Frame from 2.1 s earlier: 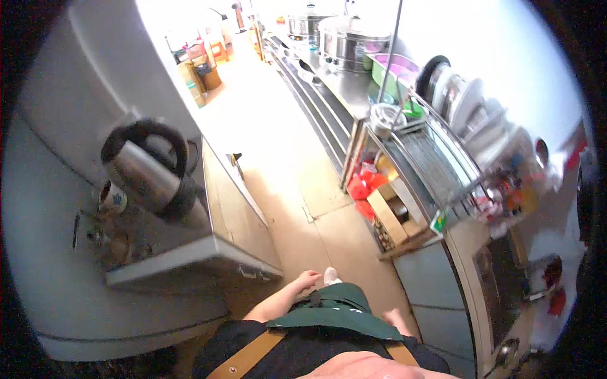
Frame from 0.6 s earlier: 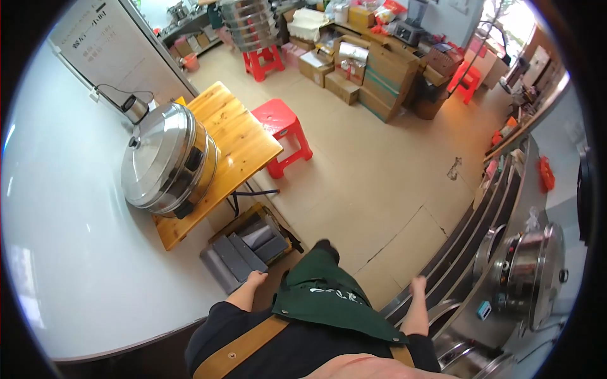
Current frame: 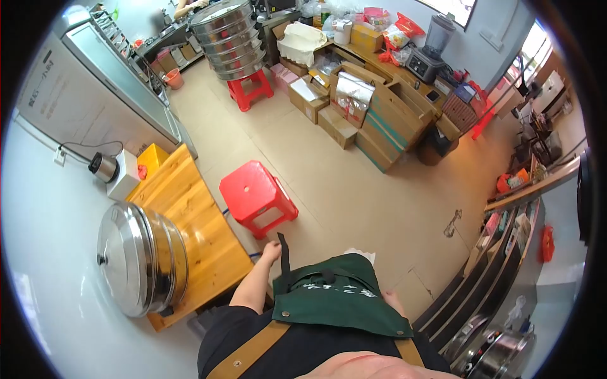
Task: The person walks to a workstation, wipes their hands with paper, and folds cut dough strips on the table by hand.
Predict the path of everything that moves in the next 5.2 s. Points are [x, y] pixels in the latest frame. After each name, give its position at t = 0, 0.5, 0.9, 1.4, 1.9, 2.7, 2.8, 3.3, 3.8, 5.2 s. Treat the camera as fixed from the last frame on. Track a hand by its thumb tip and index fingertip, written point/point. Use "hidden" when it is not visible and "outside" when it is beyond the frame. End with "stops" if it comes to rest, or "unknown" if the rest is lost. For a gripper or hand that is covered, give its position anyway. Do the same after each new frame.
left hand: [283, 244]/[281, 246] [273, 180]/[275, 185] [260, 145]/[261, 149] [244, 78]/[243, 83] [244, 98]/[245, 103] [176, 107]/[177, 110] [174, 98]/[176, 100] [166, 95]/[167, 97] [164, 73]/[164, 75] [178, 38]/[177, 40]
right hand: [380, 291]/[379, 295] [389, 158]/[391, 162] [315, 69]/[317, 69] [353, 95]/[356, 100] [303, 56]/[305, 58] [211, 72]/[214, 73] [207, 76]/[210, 77] [178, 72]/[179, 73] [191, 60]/[196, 61] [190, 17]/[195, 16]

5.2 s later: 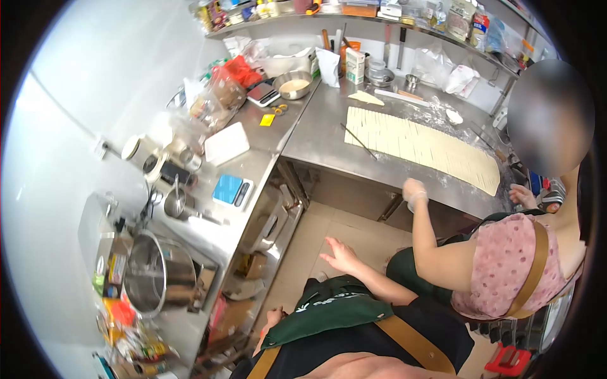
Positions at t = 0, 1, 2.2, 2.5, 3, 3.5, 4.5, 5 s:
white paper tissue: hidden outside outside outside [305, 24] [329, 101] hidden hidden
left hand: [281, 304]/[282, 310] [304, 165]/[303, 170] [306, 151]/[304, 155] [296, 158]/[294, 162] [286, 75]/[270, 55] [302, 107]/[308, 99] [491, 370]/[502, 366] [532, 330]/[539, 326]
right hand: [321, 256]/[327, 238] outside outside outside [310, 28]/[323, 20] [348, 97]/[351, 94] unknown

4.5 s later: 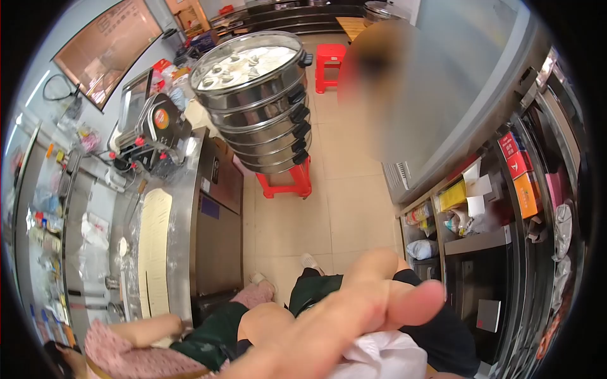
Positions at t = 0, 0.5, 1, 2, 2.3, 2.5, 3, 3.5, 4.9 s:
white paper tissue: [384, 357] [274, 176] [198, 99] [152, 61] [143, 78] [149, 76] [176, 92] hidden [164, 154]
left hand: [252, 294]/[244, 271] [202, 209]/[197, 189] [207, 126]/[194, 115] [227, 212]/[217, 212] [227, 214]/[219, 214] [225, 204]/[217, 204] [230, 195]/[221, 195] [233, 192]/[224, 193] [151, 155]/[149, 150]
right hand: [438, 351]/outside [244, 97]/[129, 134] [214, 107]/[188, 95] [160, 66]/[137, 74] [175, 43]/[154, 44] [185, 26]/[165, 22] [157, 93]/[140, 102] [183, 107]/[167, 120] [189, 151]/[179, 157]

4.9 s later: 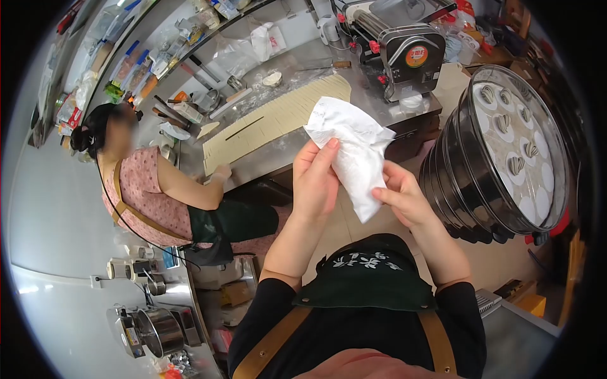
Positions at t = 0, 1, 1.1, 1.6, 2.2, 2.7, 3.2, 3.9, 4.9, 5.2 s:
white paper tissue: [352, 152] [442, 340] [470, 343] [414, 337] [352, 330] [382, 330] [537, 285] hidden [370, 140] [312, 128]
left hand: [333, 144]/[341, 128] [344, 230]/[346, 223] [342, 231]/[344, 224] [347, 232]/[350, 225] [361, 234]/[363, 225] [370, 229]/[374, 223] [377, 223]/[382, 218] [382, 228]/[386, 223] [341, 158]/[337, 142] [342, 148]/[343, 133]

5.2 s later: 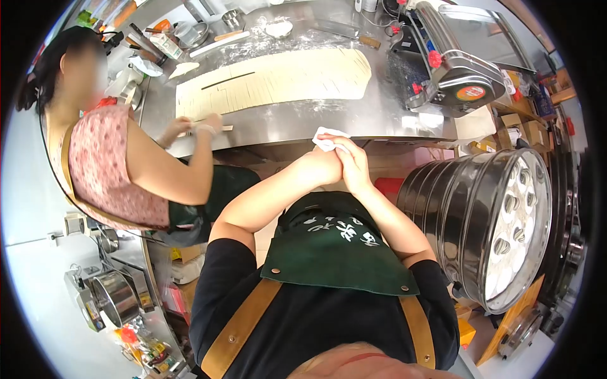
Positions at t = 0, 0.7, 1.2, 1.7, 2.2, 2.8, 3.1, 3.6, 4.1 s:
white paper tissue: [328, 138] [319, 96] [363, 94] [361, 86] [428, 104] [412, 100] [366, 74] [332, 100] [301, 196]
left hand: [352, 166]/[359, 148] [356, 112]/[356, 102] [365, 94]/[358, 76] [361, 98]/[369, 85] [436, 129]/[442, 126] [418, 124]/[427, 120] [354, 77]/[363, 60] [320, 95]/[338, 92] [298, 193]/[306, 191]
right hand: [336, 149]/[327, 143] [333, 103]/[324, 97] [364, 84]/[353, 81] [334, 96]/[333, 87] [344, 57]/[345, 50] [337, 36]/[343, 31] [356, 38]/[359, 32] [335, 118]/[332, 89] [354, 129]/[349, 125]

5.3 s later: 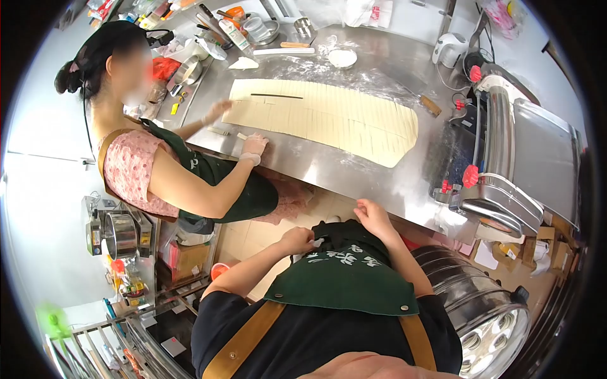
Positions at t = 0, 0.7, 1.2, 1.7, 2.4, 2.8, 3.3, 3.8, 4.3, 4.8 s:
left hand: [313, 246]/[311, 242] [309, 209]/[311, 216] [271, 167]/[281, 179] [294, 238]/[302, 239] [237, 139]/[258, 132] [275, 135]/[282, 132] [280, 159]/[280, 159] [265, 142]/[265, 144] [256, 135]/[258, 136] [254, 122]/[255, 123]
right hand: [356, 210]/[359, 203] [337, 186]/[341, 179] [346, 179]/[348, 175] [365, 189]/[368, 190] [348, 172]/[349, 171] [336, 169]/[339, 168] [354, 181]/[358, 188] [354, 182]/[361, 191] stops

